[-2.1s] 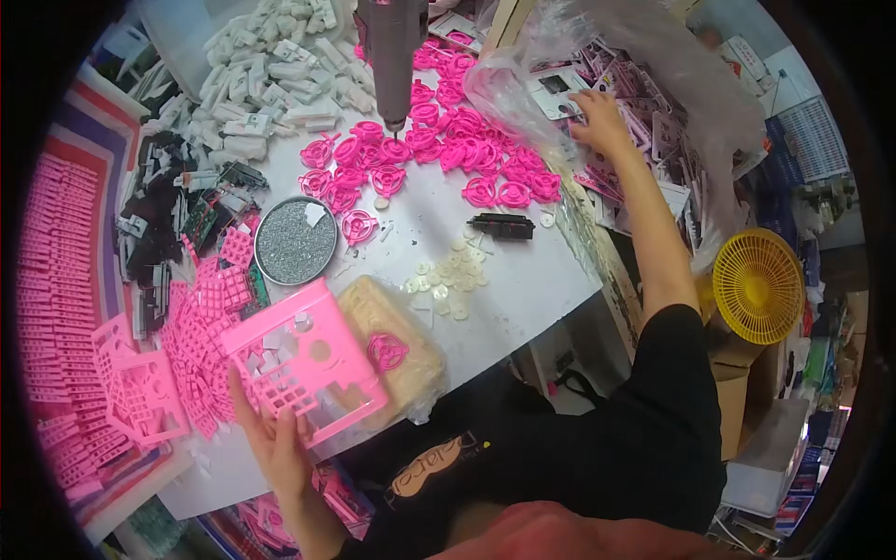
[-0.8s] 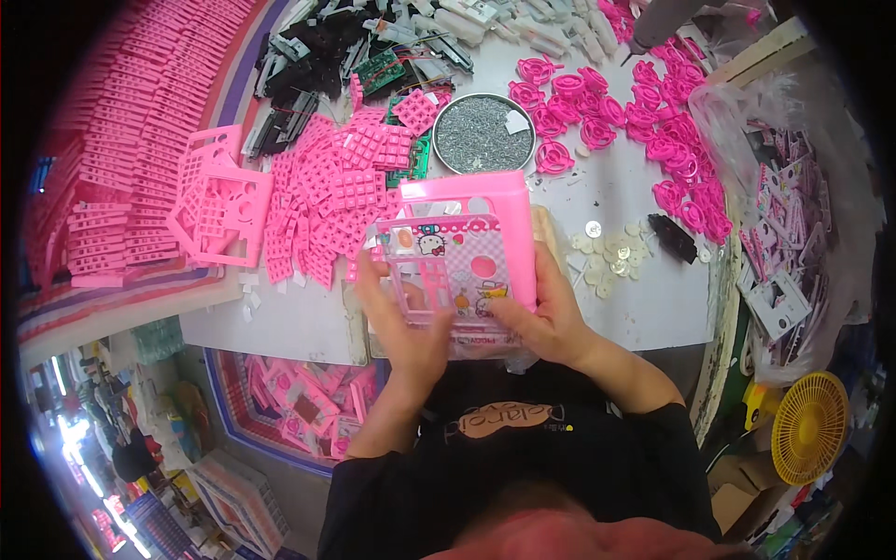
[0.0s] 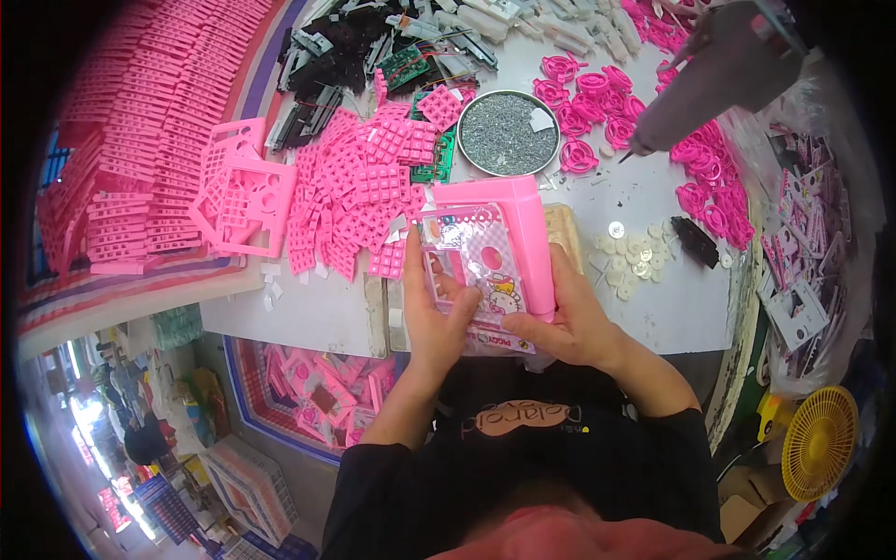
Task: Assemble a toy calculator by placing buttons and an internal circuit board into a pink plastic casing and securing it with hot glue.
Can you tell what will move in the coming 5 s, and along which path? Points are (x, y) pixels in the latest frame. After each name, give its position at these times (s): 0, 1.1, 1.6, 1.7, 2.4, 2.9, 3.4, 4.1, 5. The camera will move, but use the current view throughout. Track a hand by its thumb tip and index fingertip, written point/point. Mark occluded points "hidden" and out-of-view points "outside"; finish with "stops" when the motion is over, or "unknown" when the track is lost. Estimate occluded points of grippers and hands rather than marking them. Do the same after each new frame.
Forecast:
pink plastic casing: (487, 255) (480, 251) (488, 254) (490, 252) (516, 223) (522, 273) (519, 275) (521, 276) (518, 269)
Hello Kitty printed panel: (473, 273) (473, 265) (480, 270) (481, 271) (513, 252) (520, 276) (520, 274) (519, 275) (508, 275)
small white plastic disc: hidden hidden hidden hidden hidden hidden hidden (617, 229) (550, 335)
left hand: (473, 293)/(412, 235) (407, 261)/(434, 257) (402, 217)/(432, 224) (402, 205)/(435, 216) (455, 265)/(445, 247) (459, 285)/(484, 260) (514, 332)/(526, 310) (517, 349)/(538, 305) (547, 334)/(546, 347)
right hand: (503, 322)/(513, 246) (525, 322)/(513, 286) (529, 327)/(516, 290) (528, 327)/(514, 290) (567, 242)/(561, 193) (577, 335)/(561, 276) (581, 337)/(566, 286) (622, 236)/(622, 221) (552, 352)/(547, 339)

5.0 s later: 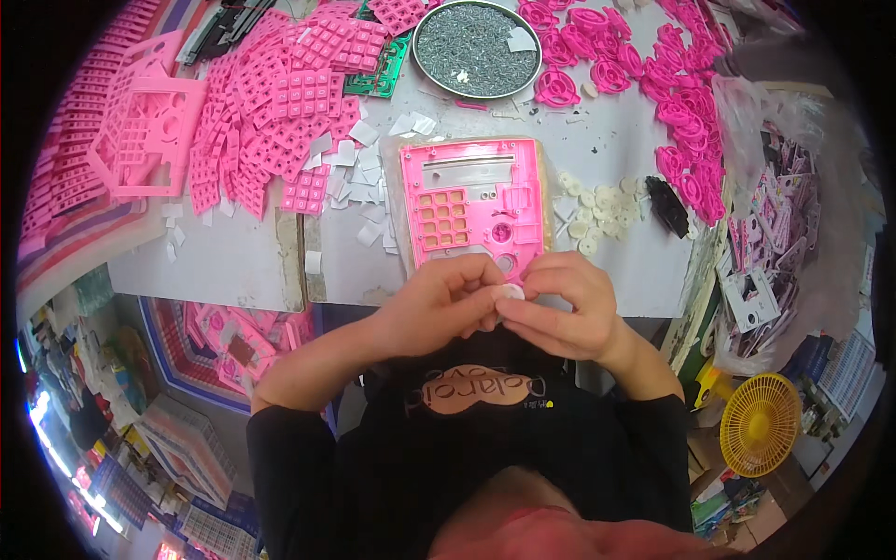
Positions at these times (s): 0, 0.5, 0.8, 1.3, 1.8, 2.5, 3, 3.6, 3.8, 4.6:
pink plastic casing: (472, 210) (471, 217) (472, 217) (472, 215) (478, 229) (478, 229) (478, 229) (475, 209) (471, 208) (477, 217)
small white plastic disc: (510, 294) (507, 236) hidden hidden hidden (503, 233) stops
gray electric screwdriver: (777, 59) (777, 59) (777, 59) (777, 59) (777, 59) (713, 48) (706, 297) (666, 282) (614, 315) (720, 163)
left hand: (504, 291)/(502, 306) (469, 281)/(477, 252) (468, 279)/(477, 251) (472, 279)/(483, 250) (483, 52)/(476, 54) (510, 179)/(502, 176) (499, 260)/(499, 251) (495, 270)/(492, 250) (490, 266)/(489, 254) (306, 216)/(296, 197)
right hand: (509, 314)/(508, 301) (521, 236)/(523, 225) (511, 228)/(514, 216) (507, 232)/(512, 218) (516, 231)/(516, 211) (729, 55)/(730, 7) (610, 330)/(608, 254) (541, 270)/(551, 234) (509, 275)/(519, 260) (649, 165)/(682, 94)

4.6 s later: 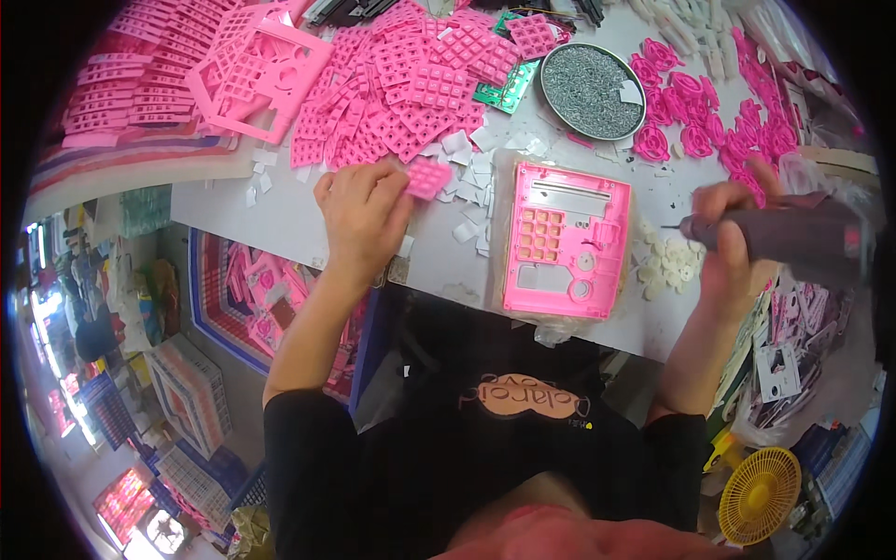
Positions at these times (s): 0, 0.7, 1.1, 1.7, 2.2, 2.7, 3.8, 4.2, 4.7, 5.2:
pink button keypad: (427, 178) (542, 256) (538, 230) hidden hidden hidden (541, 236) stops
brown circuit board with wires: hidden hidden hidden outside outside outside outside (554, 175) (468, 184) (445, 172)
left hand: (407, 199)/(405, 178) (501, 303)/(503, 292) (472, 277)/(472, 271) (444, 213)/(440, 206) outside outside outside (469, 242)/(472, 215) (445, 200)/(455, 152) (424, 187)/(432, 147)
right hand: (726, 226)/(758, 172) (549, 266)/(543, 244) (549, 246)/(543, 203) (526, 326)/(525, 240) (526, 325)/(525, 237) (526, 326)/(521, 242) (556, 263)/(566, 185) (542, 165)/(522, 145) (622, 156)/(591, 147) (589, 187)/(578, 172)

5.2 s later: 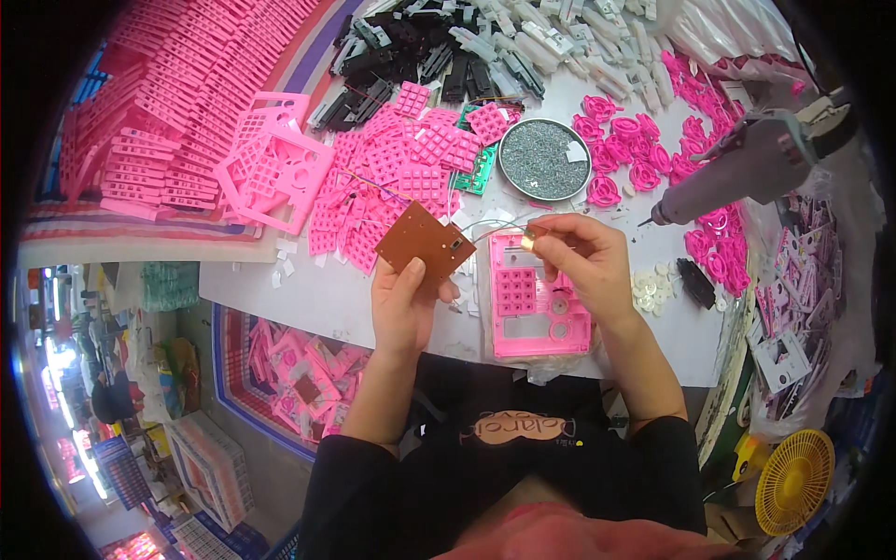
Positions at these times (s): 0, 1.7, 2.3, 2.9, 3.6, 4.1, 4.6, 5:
gray electric screwdriver: (739, 168) (739, 168) (739, 168) (739, 168) (739, 168) (739, 168) (739, 168) (645, 140)
brown circuit board with wires: (424, 248) (519, 342) (536, 326) (518, 288) stops
left hand: (416, 262)/(419, 230) (497, 344)/(516, 332) (505, 397)/(519, 358) (509, 359)/(512, 319) (533, 214)/(531, 199) (546, 143)/(532, 143) (514, 317)/(504, 315) (517, 322)/(512, 320)
right hand: (541, 241)/(532, 232) (598, 366)/(601, 336) (542, 328)/(526, 299) (531, 279)/(525, 239) (523, 340)/(523, 300) (530, 332)/(523, 298) (612, 269)/(607, 232) (654, 149)/(650, 100)

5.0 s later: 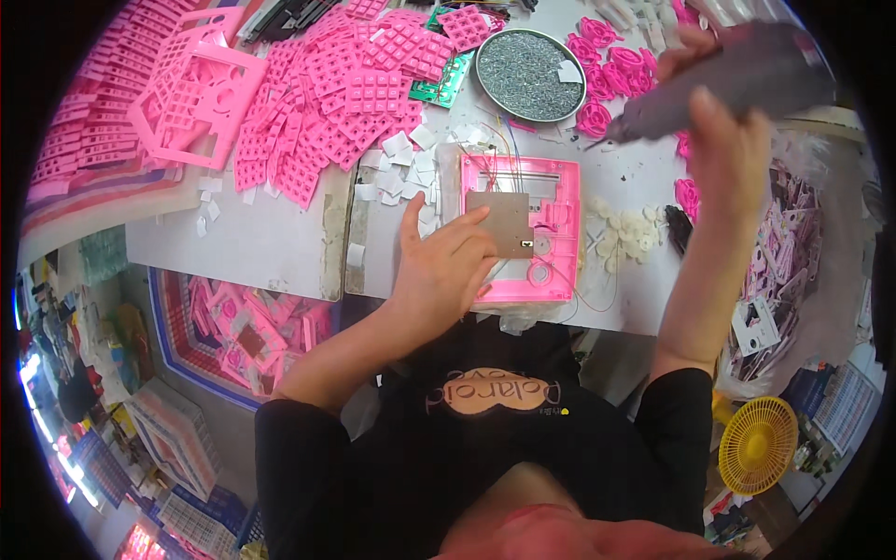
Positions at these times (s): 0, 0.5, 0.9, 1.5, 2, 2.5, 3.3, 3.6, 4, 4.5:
gray electric screwdriver: (728, 84) (656, 251) (637, 257) (657, 225) (685, 235) (690, 257) (599, 308) (665, 289) (658, 269) (581, 211)
left hand: (487, 262)/(483, 261) (494, 265)/(488, 259) (496, 265)/(488, 258) (495, 272)/(482, 270) (492, 262)/(489, 255) (525, 177)/(526, 155) (489, 183)/(481, 176) (484, 269)/(483, 263) (482, 268)/(475, 257) (486, 285)/(489, 277)
right hand: (696, 90)/(692, 37) (562, 272)/(567, 226) (533, 274)/(543, 234) (554, 212)/(571, 187) (578, 249)/(582, 203) (591, 270)/(592, 224) (495, 293)/(509, 272) (551, 313)/(547, 262) (527, 275)/(531, 227) (454, 224)/(476, 201)

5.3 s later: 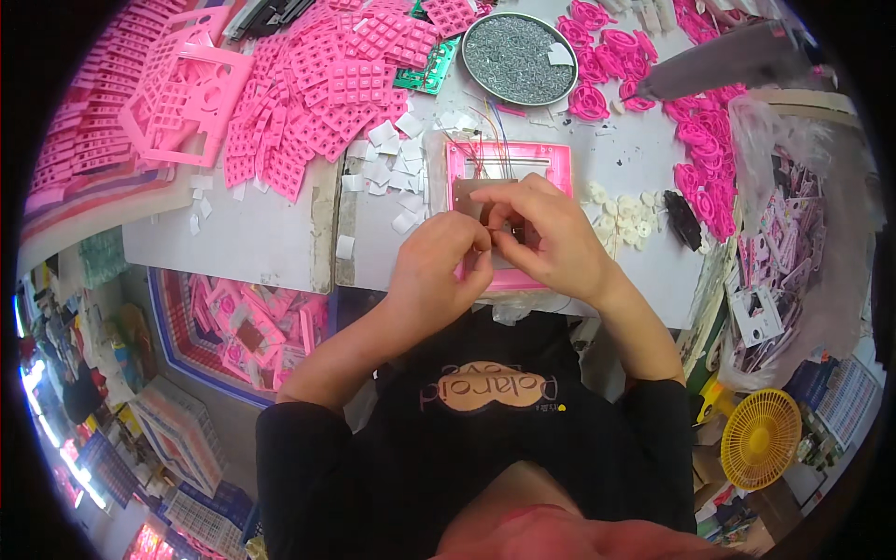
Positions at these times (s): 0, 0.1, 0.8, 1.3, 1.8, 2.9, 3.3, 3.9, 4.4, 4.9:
left hand: (482, 256)/(482, 244) (480, 254)/(480, 234) (478, 253)/(477, 245) (480, 251)/(479, 243) (477, 244)/(478, 237) (474, 257)/(478, 245) (452, 310)/(469, 295) (458, 229)/(456, 227) (504, 271)/(514, 256) (509, 290)/(520, 277)
right hand: (504, 234)/(480, 194) (505, 238)/(485, 203) (510, 244)/(501, 210) (506, 237)/(499, 215) (498, 250)/(500, 235) (501, 285)/(490, 263) (507, 293)/(491, 266) (499, 302)/(479, 270) (537, 277)/(540, 263) (547, 291)/(557, 279)

